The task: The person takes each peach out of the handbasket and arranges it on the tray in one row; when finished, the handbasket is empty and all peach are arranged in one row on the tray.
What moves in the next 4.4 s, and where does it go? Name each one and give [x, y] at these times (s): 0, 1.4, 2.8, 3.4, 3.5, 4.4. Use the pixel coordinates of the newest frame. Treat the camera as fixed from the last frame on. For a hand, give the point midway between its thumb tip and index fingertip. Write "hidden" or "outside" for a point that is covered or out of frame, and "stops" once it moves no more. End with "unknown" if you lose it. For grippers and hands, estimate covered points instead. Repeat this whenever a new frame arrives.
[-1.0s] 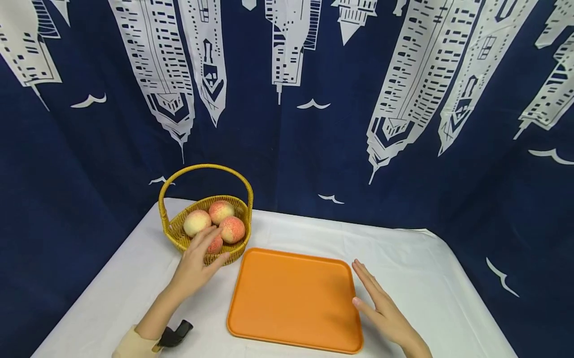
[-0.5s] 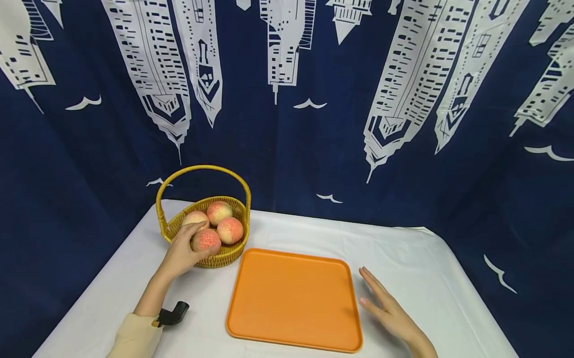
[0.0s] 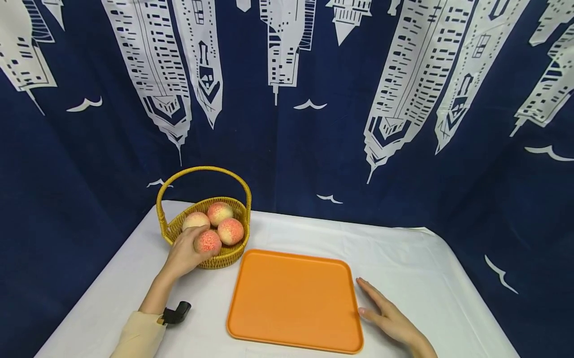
pink speckled peach: [207, 244] [208, 244] [270, 246] [331, 274] [335, 277] [341, 287]
left hand: [217, 239] [218, 240] [279, 243] [341, 270] [345, 273] [352, 283]

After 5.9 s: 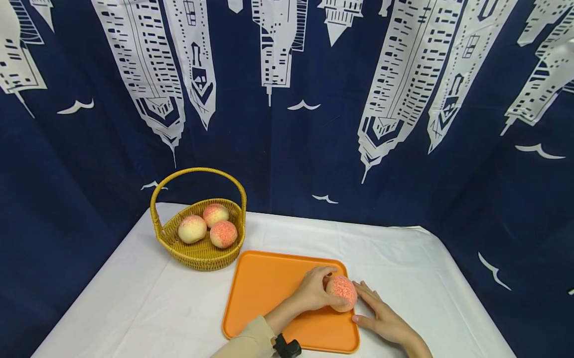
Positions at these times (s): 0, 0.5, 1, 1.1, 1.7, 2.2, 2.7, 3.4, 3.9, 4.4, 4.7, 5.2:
pink speckled peach: [223, 235] [223, 235] [223, 235] [223, 235] [224, 235] [226, 235] [226, 234] [225, 235] [227, 226] [261, 242] [282, 254] [306, 275]
left hand: [349, 285] [323, 261] [250, 218] [239, 218] [231, 222] [231, 226] [231, 228] [231, 229] [234, 224] [268, 240] [292, 253] [317, 274]

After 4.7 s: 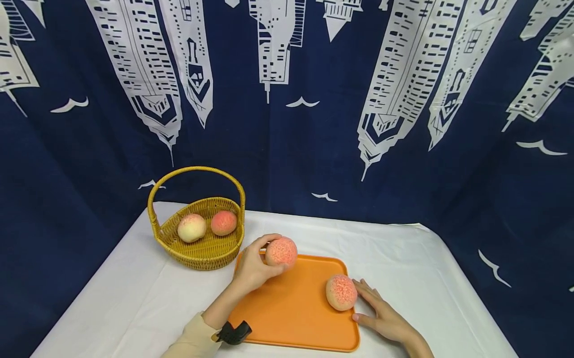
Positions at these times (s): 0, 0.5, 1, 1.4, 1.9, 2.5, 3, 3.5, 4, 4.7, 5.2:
pink speckled peach: [282, 254] [306, 274] [310, 283] stops
left hand: [291, 252] [316, 273] [322, 283] [322, 286] [322, 287] [319, 278] [273, 231] [199, 210] [195, 215] [200, 220] [201, 218]

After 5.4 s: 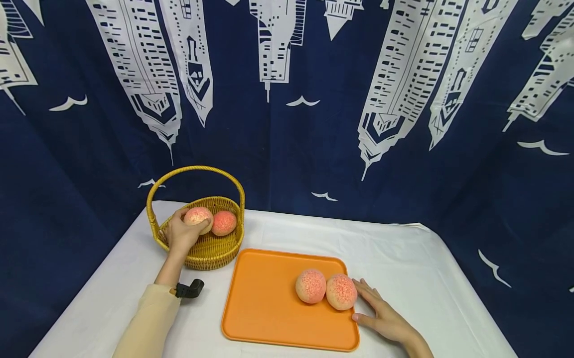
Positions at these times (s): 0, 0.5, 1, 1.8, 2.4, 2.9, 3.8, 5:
pale cream and pink peach: [199, 221] [215, 222] [257, 250] [280, 279] [278, 283] stops
left hand: [204, 214] [224, 218] [265, 246] [289, 276] [287, 280] [289, 283] [289, 282] [224, 218]

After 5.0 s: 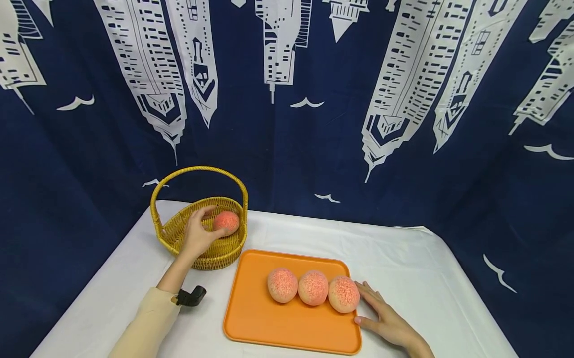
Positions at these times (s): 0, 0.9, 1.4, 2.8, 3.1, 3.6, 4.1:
red-blushed peach: [227, 223] [227, 223] [227, 224] [249, 252] [249, 266] [251, 276] [251, 279]
left hand: [227, 219] [230, 216] [231, 218] [255, 251] [256, 265] [259, 274] [260, 277]

